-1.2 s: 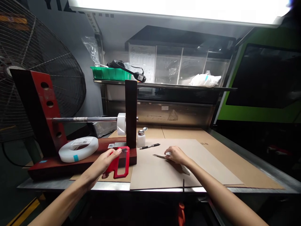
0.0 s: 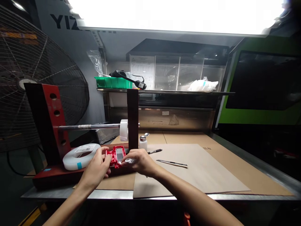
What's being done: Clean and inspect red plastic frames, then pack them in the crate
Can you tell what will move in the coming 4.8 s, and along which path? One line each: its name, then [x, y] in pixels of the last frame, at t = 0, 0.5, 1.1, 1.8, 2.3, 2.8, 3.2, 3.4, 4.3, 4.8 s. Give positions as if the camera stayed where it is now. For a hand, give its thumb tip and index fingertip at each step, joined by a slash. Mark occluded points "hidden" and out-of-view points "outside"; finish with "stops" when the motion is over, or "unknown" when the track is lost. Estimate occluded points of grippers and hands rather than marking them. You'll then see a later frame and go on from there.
slim metal craft knife: [173, 163] [173, 163] [173, 163] [173, 163] [173, 163] [173, 163] [173, 163] [173, 163] [159, 147] [130, 141]
white wiping cloth: [131, 161] [140, 153] [144, 179] [148, 178] [147, 175] [130, 164] [154, 157] [155, 157] [174, 158] [155, 143]
left hand: [111, 153]/[109, 149] [111, 146]/[110, 142] [117, 145]/[115, 147] [124, 147]/[116, 147] [124, 147]/[116, 146] [117, 146]/[115, 146] [115, 146]/[114, 146] [116, 146]/[114, 146] [122, 144]/[116, 151] [121, 145]/[116, 151]
right hand: [121, 166]/[123, 163] [125, 142]/[128, 146] [125, 165]/[129, 166] [127, 166]/[132, 168] [128, 166]/[123, 165] [130, 169]/[124, 165] [131, 161]/[123, 145] [131, 161]/[123, 145] [160, 151]/[160, 149] [137, 141]/[133, 143]

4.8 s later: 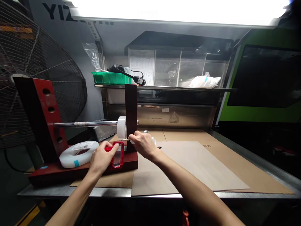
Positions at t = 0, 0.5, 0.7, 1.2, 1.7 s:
red plastic frame with clear window: [117, 155] [116, 157] [113, 162] [125, 159] [140, 157]
slim metal craft knife: [126, 139] [126, 142] [146, 152] hidden hidden
white wiping cloth: [153, 141] [154, 144] [168, 152] [165, 165] [175, 172]
left hand: [118, 143]/[113, 149] [118, 145]/[113, 152] [116, 148]/[111, 157] [124, 146]/[129, 153] [148, 159]/[149, 153]
right hand: [135, 139]/[131, 141] [136, 142]/[132, 144] [150, 150]/[150, 151] [150, 159]/[147, 156] [158, 159]/[155, 157]

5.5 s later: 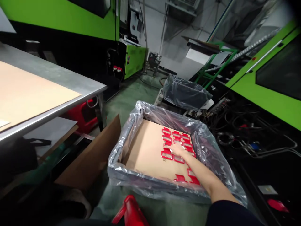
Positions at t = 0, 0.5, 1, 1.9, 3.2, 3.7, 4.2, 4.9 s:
red plastic frame with clear window: [167, 154] [161, 151] [91, 149] hidden hidden hidden hidden hidden
right hand: [170, 151]/[170, 148] [165, 150]/[165, 147] [98, 171]/[105, 140] unknown

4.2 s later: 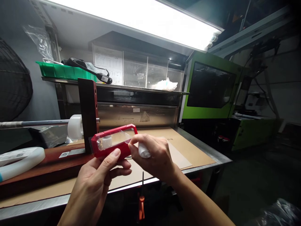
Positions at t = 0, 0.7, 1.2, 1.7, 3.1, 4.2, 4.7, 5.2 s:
red plastic frame with clear window: [114, 143] [114, 142] [114, 144] [114, 144] [109, 147] hidden [116, 156] [120, 142]
white wiping cloth: [144, 150] [135, 163] [133, 162] [132, 161] [145, 155] [153, 166] [153, 167] [147, 173]
left hand: [123, 150]/[125, 151] [120, 150]/[122, 155] [117, 152]/[121, 154] [117, 152]/[118, 154] [115, 154]/[115, 148] unknown
right hand: [132, 145]/[130, 148] [123, 155]/[124, 157] [122, 156]/[123, 157] [122, 156]/[124, 157] [127, 153]/[127, 153] [130, 135]/[127, 143] [134, 134]/[133, 142] [131, 136]/[133, 143]

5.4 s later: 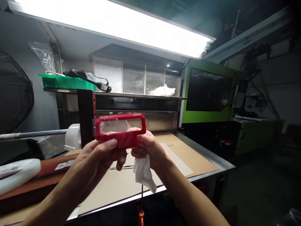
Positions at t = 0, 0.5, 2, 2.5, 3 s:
red plastic frame with clear window: [120, 130] [134, 62] [127, 66] [110, 63] [122, 54]
white wiping cloth: [143, 171] [158, 122] [154, 124] [151, 147] [163, 140]
left hand: [120, 140]/[124, 144] [134, 73]/[141, 75] [127, 74]/[134, 77] [114, 78]/[118, 79] [124, 75]/[129, 77]
right hand: [132, 137]/[139, 142] [148, 79]/[160, 96] [133, 92]/[149, 99] [133, 120]/[124, 130] [145, 111]/[145, 124]

